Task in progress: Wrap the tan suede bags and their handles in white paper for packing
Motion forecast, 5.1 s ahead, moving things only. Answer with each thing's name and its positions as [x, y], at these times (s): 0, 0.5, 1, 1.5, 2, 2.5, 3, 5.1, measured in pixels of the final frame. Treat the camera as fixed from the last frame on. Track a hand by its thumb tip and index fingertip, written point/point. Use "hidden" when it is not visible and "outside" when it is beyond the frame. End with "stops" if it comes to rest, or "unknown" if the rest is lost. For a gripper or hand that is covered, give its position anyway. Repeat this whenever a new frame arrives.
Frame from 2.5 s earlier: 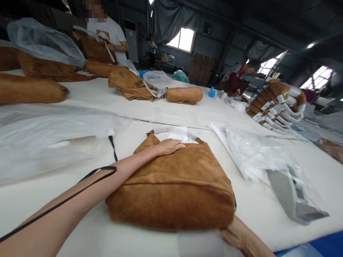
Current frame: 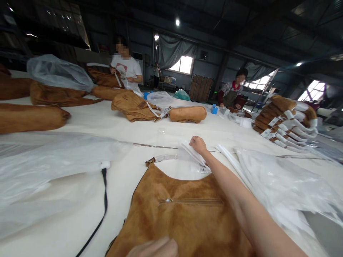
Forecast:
tan suede bag with front zipper: hidden hidden [184, 232] [187, 251] [186, 225] [185, 220] [186, 224] [169, 199]
long white wrapping paper strip: [188, 153] [188, 153] [185, 162] outside stops
right hand: [188, 143]/[190, 143] [193, 149]/[197, 151] [197, 171]/[197, 172] outside/[253, 232] [248, 246]/[250, 238] outside/[219, 219] outside/[227, 240] unknown

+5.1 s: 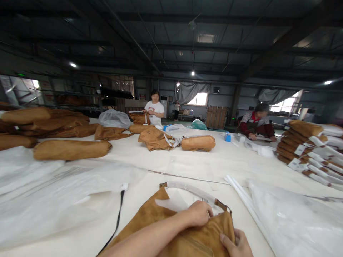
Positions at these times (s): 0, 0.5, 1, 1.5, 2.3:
tan suede bag with front zipper: [171, 232] [150, 238] outside outside outside
left hand: [208, 218]/[212, 218] [240, 247]/[230, 247] unknown

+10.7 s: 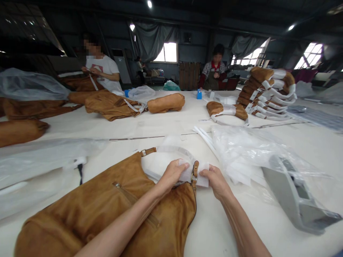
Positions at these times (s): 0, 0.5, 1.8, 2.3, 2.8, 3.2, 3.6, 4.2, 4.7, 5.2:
tan suede bag with front zipper: [118, 214] [121, 202] [124, 195] [126, 191] [119, 203] [114, 209] [122, 205] [127, 196] [152, 184] [155, 189]
small white paper piece: [194, 175] [193, 171] [184, 169] [188, 172] [188, 172] [189, 172] [194, 176] [198, 175] [200, 173] [200, 173]
left hand: [193, 163]/[189, 170] [195, 169]/[191, 169] [185, 169]/[188, 167] [188, 166]/[190, 171] [190, 166]/[187, 175] [189, 165]/[187, 174] [194, 167]/[195, 173] [200, 175]/[199, 174] [202, 175]/[198, 177] [201, 176]/[198, 177]
right hand: [200, 173]/[199, 172] [205, 164]/[199, 170] [192, 165]/[190, 173] [189, 166]/[189, 175] [189, 173]/[189, 177] [198, 167]/[200, 178] [191, 166]/[191, 171] [197, 164]/[194, 166] [208, 177]/[207, 173] [319, 191]/[323, 201]

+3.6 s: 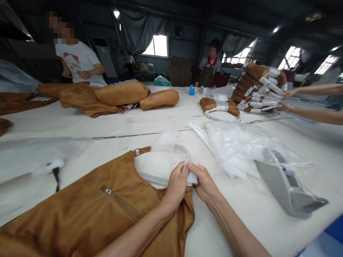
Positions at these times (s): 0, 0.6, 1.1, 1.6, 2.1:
tan suede bag with front zipper: [110, 213] [116, 202] [145, 186] [148, 191] [150, 192]
small white paper piece: [191, 173] [195, 172] [197, 170] stops
left hand: [191, 164]/[191, 170] [197, 172]/[196, 171] stops
right hand: [188, 163]/[187, 168] [194, 161]/[190, 163] [206, 174]/[204, 169] [306, 179]/[309, 188] [323, 185]/[326, 193]

